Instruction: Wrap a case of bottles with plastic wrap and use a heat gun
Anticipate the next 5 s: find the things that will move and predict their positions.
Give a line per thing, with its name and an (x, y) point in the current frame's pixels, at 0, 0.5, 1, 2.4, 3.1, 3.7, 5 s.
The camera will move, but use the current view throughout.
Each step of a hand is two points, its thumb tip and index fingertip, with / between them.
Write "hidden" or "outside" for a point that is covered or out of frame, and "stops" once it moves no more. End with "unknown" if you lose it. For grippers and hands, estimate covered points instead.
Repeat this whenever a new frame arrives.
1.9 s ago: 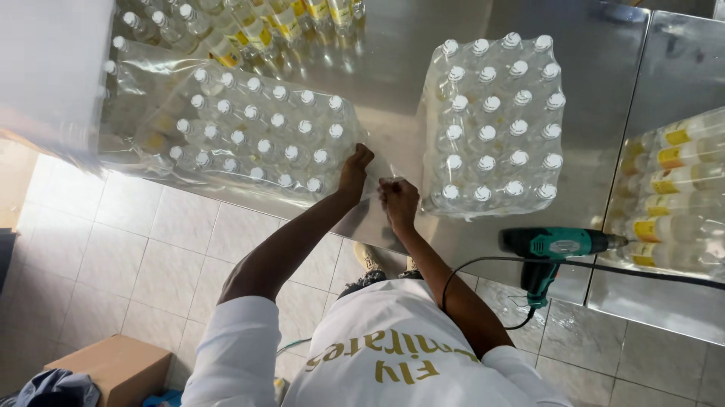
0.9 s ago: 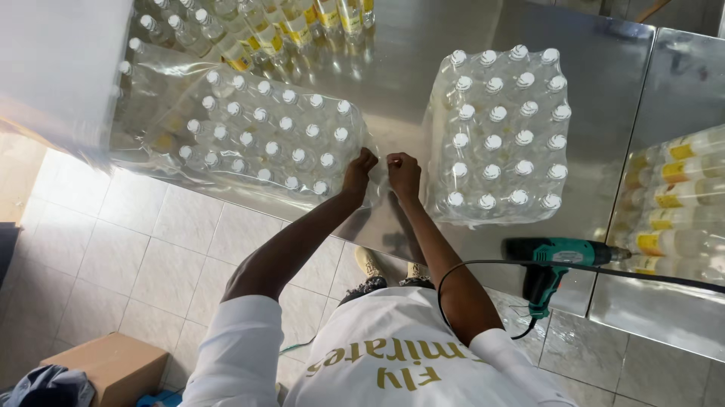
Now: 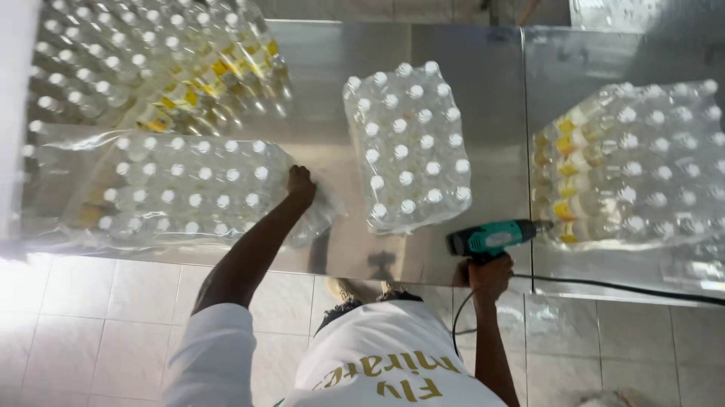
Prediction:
green and black heat gun: (493, 239) (523, 286) (431, 337) (353, 240) (336, 234) (349, 246) (336, 193)
clear plastic wrap sleeve around a case of bottles: (176, 190) (187, 188) (176, 193) (160, 192) stops
left hand: (306, 191)/(305, 189) (314, 186)/(315, 187) (282, 145)/(277, 146) (239, 254)/(211, 233) (254, 238)/(232, 212) (256, 228)/(242, 200) (237, 241)/(217, 213)
right hand: (470, 261)/(500, 258) (494, 300)/(496, 290) (405, 348)/(404, 337) (340, 262)/(339, 268) (326, 256)/(322, 256) (339, 268)/(344, 276) (322, 220)/(320, 214)

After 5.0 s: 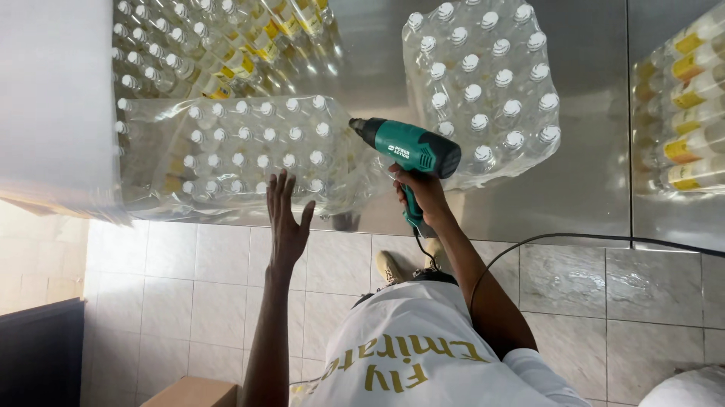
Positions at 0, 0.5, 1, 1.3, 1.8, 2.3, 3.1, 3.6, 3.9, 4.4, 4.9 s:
green and black heat gun: (408, 148) (413, 172) (417, 171) (414, 182) (421, 206) (417, 219) (419, 204) (435, 225) (452, 220) (470, 221) (424, 210)
left hand: (314, 200)/(294, 174) (322, 131)/(321, 114) (334, 87)/(334, 99) (282, 123)/(279, 104) (286, 201)/(268, 181) (299, 198)/(280, 176) (327, 200)/(305, 176) (376, 237)/(384, 230) (404, 180)/(408, 178) (366, 166)/(367, 162) (344, 167)/(336, 167)
right hand: (395, 176)/(392, 171) (399, 197)/(395, 199) (402, 202)/(396, 194) (405, 212)/(398, 207) (412, 234)/(413, 238) (405, 241)/(410, 250) (405, 230)/(402, 220) (418, 240)/(426, 256) (429, 238)/(432, 243) (447, 237)/(448, 249) (412, 233)/(419, 243)

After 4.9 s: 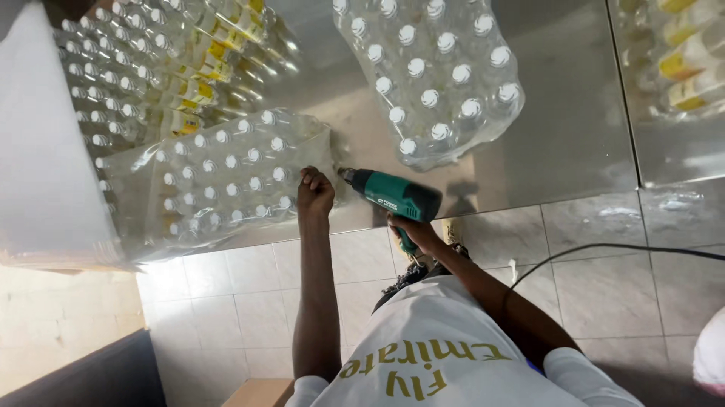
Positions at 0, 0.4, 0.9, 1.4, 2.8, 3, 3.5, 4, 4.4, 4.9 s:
green and black heat gun: (393, 194) (380, 175) (380, 170) (382, 172) (383, 181) (395, 192) (398, 199) (389, 192) (377, 181) (365, 162)
clear plastic wrap sleeve around a case of bottles: (220, 182) (214, 182) (207, 183) (205, 191) (196, 193) (199, 194) (195, 193) (197, 193) (194, 192) (191, 192)
left hand: (311, 167)/(302, 171) (313, 169)/(301, 172) (323, 164)/(311, 162) (326, 162)/(329, 152) (285, 158)/(284, 161) (282, 159)/(282, 161) (281, 159)/(280, 160) (281, 159)/(281, 162) (279, 157)/(278, 160) (274, 158)/(277, 161)
right hand: (386, 220)/(395, 229) (369, 196)/(374, 208) (366, 198)/(368, 192) (367, 199)/(370, 201) (374, 208)/(380, 211) (390, 219)/(397, 219) (399, 227)/(391, 219) (382, 222)/(380, 219) (371, 212)/(366, 204) (358, 192)/(355, 188)

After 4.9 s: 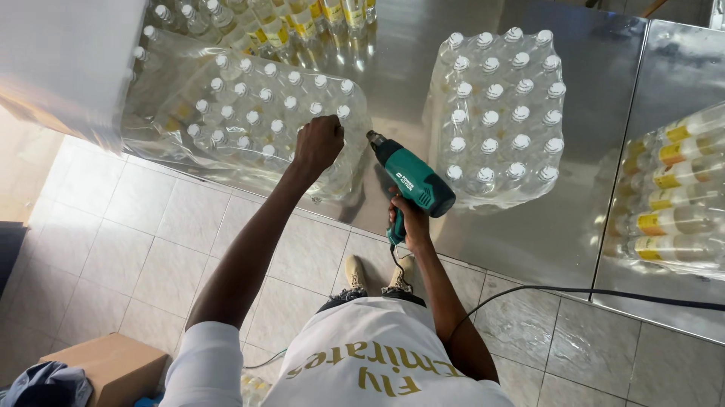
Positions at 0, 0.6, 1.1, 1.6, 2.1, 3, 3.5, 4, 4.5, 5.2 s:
green and black heat gun: (412, 177) (414, 180) (414, 181) (407, 192) (422, 212) (415, 246) (413, 246) (395, 252) (379, 258) (409, 212)
right hand: (392, 199)/(390, 194) (393, 199)/(390, 205) (395, 201)/(394, 204) (392, 213)/(394, 223) (402, 232)/(406, 243) (396, 263)/(398, 269) (397, 265)/(398, 276) (384, 273)/(389, 281) (375, 277)/(382, 276) (387, 227)/(389, 239)

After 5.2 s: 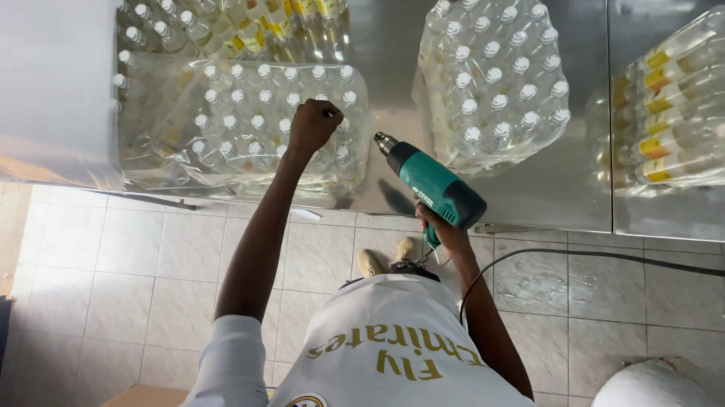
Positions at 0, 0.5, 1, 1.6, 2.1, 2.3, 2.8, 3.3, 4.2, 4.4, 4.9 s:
green and black heat gun: (434, 184) (462, 196) (464, 215) (442, 170) (454, 184) (476, 198) (443, 181) (442, 175) (441, 203) (439, 208) (398, 239)
left hand: (337, 115)/(339, 113) (340, 131)/(347, 119) (390, 120)/(382, 126) (366, 122)/(360, 117) (275, 87)/(276, 76) (290, 153)/(289, 142) (325, 212)/(324, 203) (340, 220)/(335, 210) (266, 211)/(256, 207) (238, 198)/(235, 198) (197, 174)/(192, 168)
right hand: (415, 204)/(419, 215) (445, 221)/(441, 218) (448, 235)/(451, 242) (426, 191)/(431, 199) (441, 207)/(437, 207) (457, 220)/(455, 223) (430, 205)/(426, 199) (427, 201)/(422, 194) (426, 227)/(423, 226) (423, 230)/(421, 230) (380, 255)/(385, 271)

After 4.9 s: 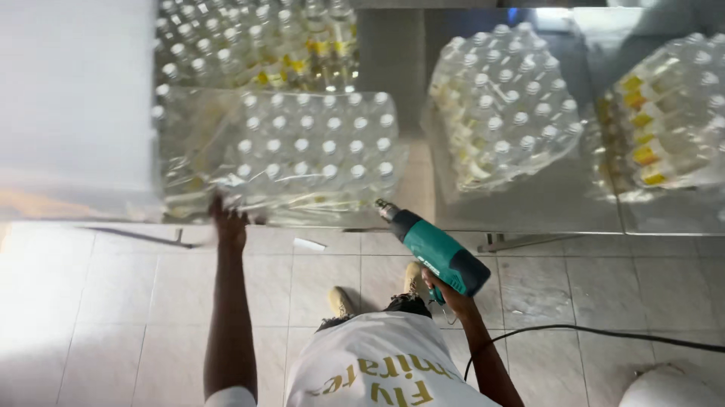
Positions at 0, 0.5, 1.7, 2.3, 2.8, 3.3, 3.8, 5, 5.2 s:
green and black heat gun: (438, 250) (360, 252) (385, 278) (362, 271) (405, 264) (462, 239) (464, 215) (471, 197) (464, 200)
clear plastic wrap sleeve around a case of bottles: (287, 149) (282, 150) (280, 151) (285, 148) (284, 147) (284, 155) (286, 145) (302, 132) (308, 126)
left hand: (220, 201)/(213, 196) (194, 194)/(174, 209) (200, 187)/(206, 192) (202, 171)/(212, 182) (226, 173)/(224, 172) (227, 178)/(229, 178) (218, 168)/(227, 168) (177, 181)/(189, 196) (181, 163)/(190, 178)
right hand: (421, 268)/(428, 283) (353, 281)/(367, 279) (407, 290)/(401, 286) (337, 280)/(348, 275) (378, 277)/(384, 267) (443, 256)/(440, 249) (447, 229)/(440, 223) (455, 213)/(448, 213) (451, 216)/(446, 218)

